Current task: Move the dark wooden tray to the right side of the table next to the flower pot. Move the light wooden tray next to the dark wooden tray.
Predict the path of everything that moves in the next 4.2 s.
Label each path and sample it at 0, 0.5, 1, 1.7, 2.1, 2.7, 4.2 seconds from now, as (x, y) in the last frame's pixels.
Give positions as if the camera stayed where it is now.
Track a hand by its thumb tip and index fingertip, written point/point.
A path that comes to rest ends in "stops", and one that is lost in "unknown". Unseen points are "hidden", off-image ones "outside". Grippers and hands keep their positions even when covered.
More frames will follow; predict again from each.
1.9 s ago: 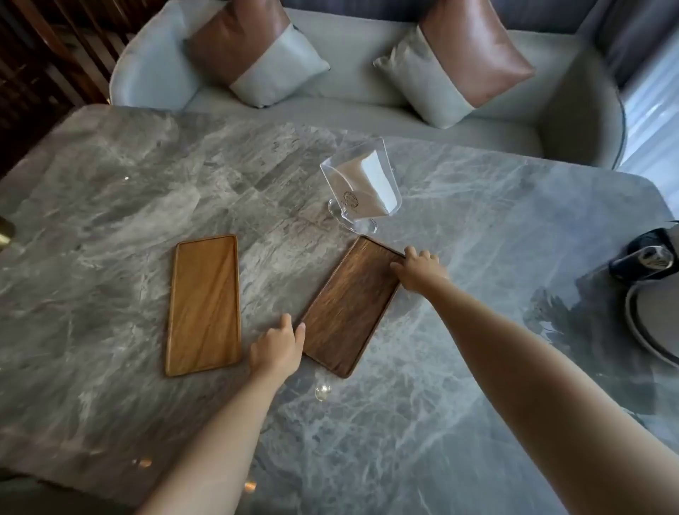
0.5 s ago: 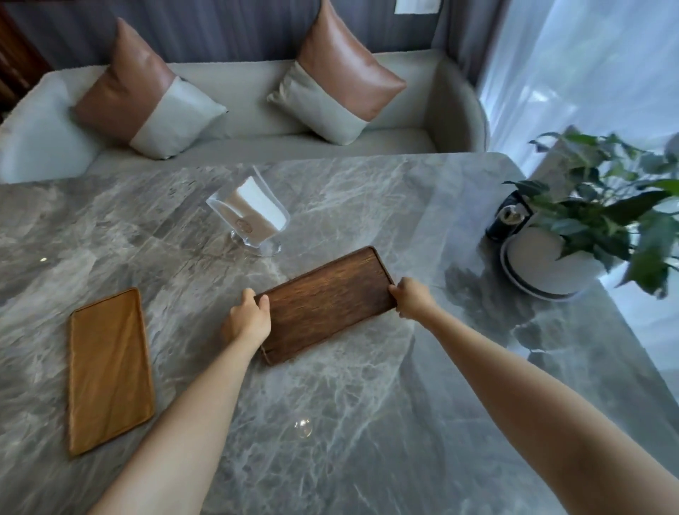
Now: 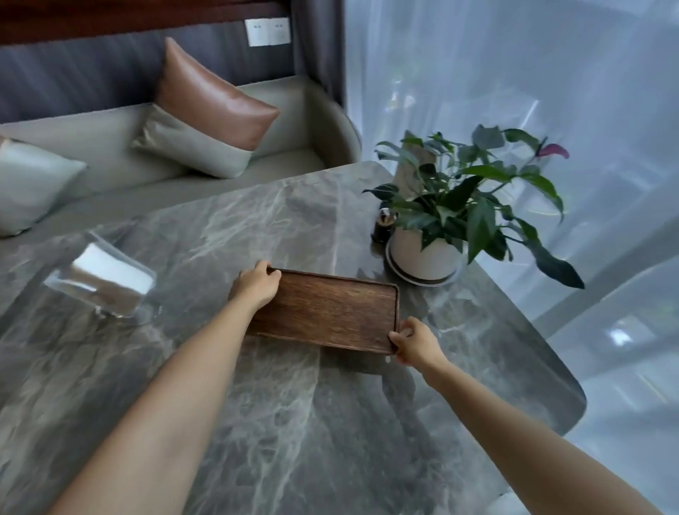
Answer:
dark wooden tray: (324, 311) (374, 307) (381, 305) (379, 296) (374, 290) stops
left hand: (274, 269)/(267, 267) (347, 249)/(343, 241) (362, 253)/(360, 239) (358, 271)/(352, 246) (272, 308)/(265, 276) outside outside
right hand: (393, 333)/(396, 335) (410, 348)/(412, 351) (403, 346)/(401, 356) (406, 321)/(416, 334) (335, 287)/(364, 251) (39, 398)/(67, 328) outside

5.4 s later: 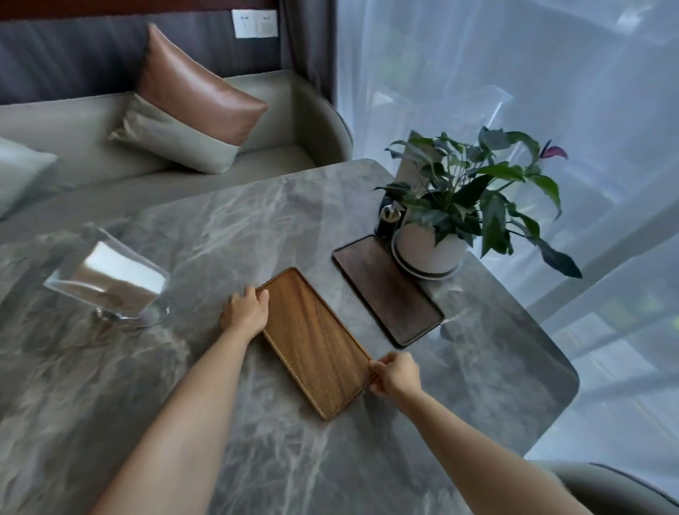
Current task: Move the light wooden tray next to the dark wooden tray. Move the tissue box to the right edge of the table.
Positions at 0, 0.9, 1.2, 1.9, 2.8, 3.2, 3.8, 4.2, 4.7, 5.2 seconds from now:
light wooden tray: (313, 342) (337, 314) (336, 312) (332, 308) stops
clear acrylic tissue holder: (111, 280) (111, 280) (111, 280) (111, 280) (117, 283) (147, 285) (342, 265) (496, 295) (572, 330) (578, 336)
left hand: (262, 291)/(249, 294) (298, 265)/(285, 264) (290, 266)/(275, 253) (101, 232)/(72, 189) (71, 272)/(61, 262) (99, 269)/(87, 257) (308, 234)/(294, 221) (469, 265)/(450, 252) (549, 299)/(530, 281) (556, 305)/(538, 289)
right hand: (373, 363)/(377, 370) (400, 341)/(395, 336) (390, 322)/(401, 327) (174, 253)/(196, 189) (141, 296)/(148, 244) (170, 295)/(175, 245) (364, 283)/(381, 230) (520, 319)/(547, 277) (594, 359)/(624, 326) (602, 366)/(630, 335)

